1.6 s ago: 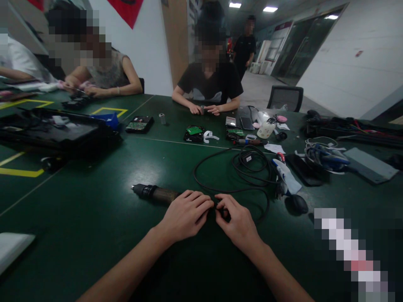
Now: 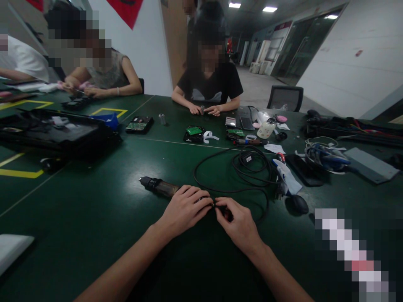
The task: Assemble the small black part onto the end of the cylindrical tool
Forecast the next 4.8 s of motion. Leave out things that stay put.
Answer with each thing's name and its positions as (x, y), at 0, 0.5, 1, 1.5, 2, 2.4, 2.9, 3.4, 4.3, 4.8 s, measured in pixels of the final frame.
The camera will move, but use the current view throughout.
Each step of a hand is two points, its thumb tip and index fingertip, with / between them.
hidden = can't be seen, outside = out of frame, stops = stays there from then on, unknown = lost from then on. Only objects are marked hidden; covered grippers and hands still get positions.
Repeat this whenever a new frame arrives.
right hand: (219, 210)/(215, 206) (218, 210)/(216, 206) (219, 210)/(216, 205) (219, 210)/(215, 205) (219, 208)/(216, 203) (225, 203)/(217, 199) (224, 202)/(219, 200) (219, 210)/(217, 203) stops

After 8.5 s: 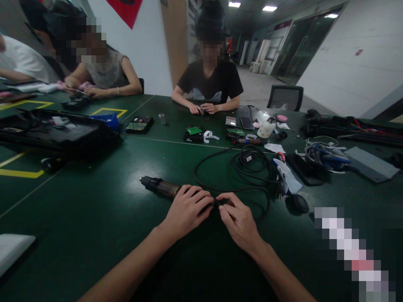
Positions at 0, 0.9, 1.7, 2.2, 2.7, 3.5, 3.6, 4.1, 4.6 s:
right hand: (223, 208)/(223, 219) (220, 208)/(216, 205) stops

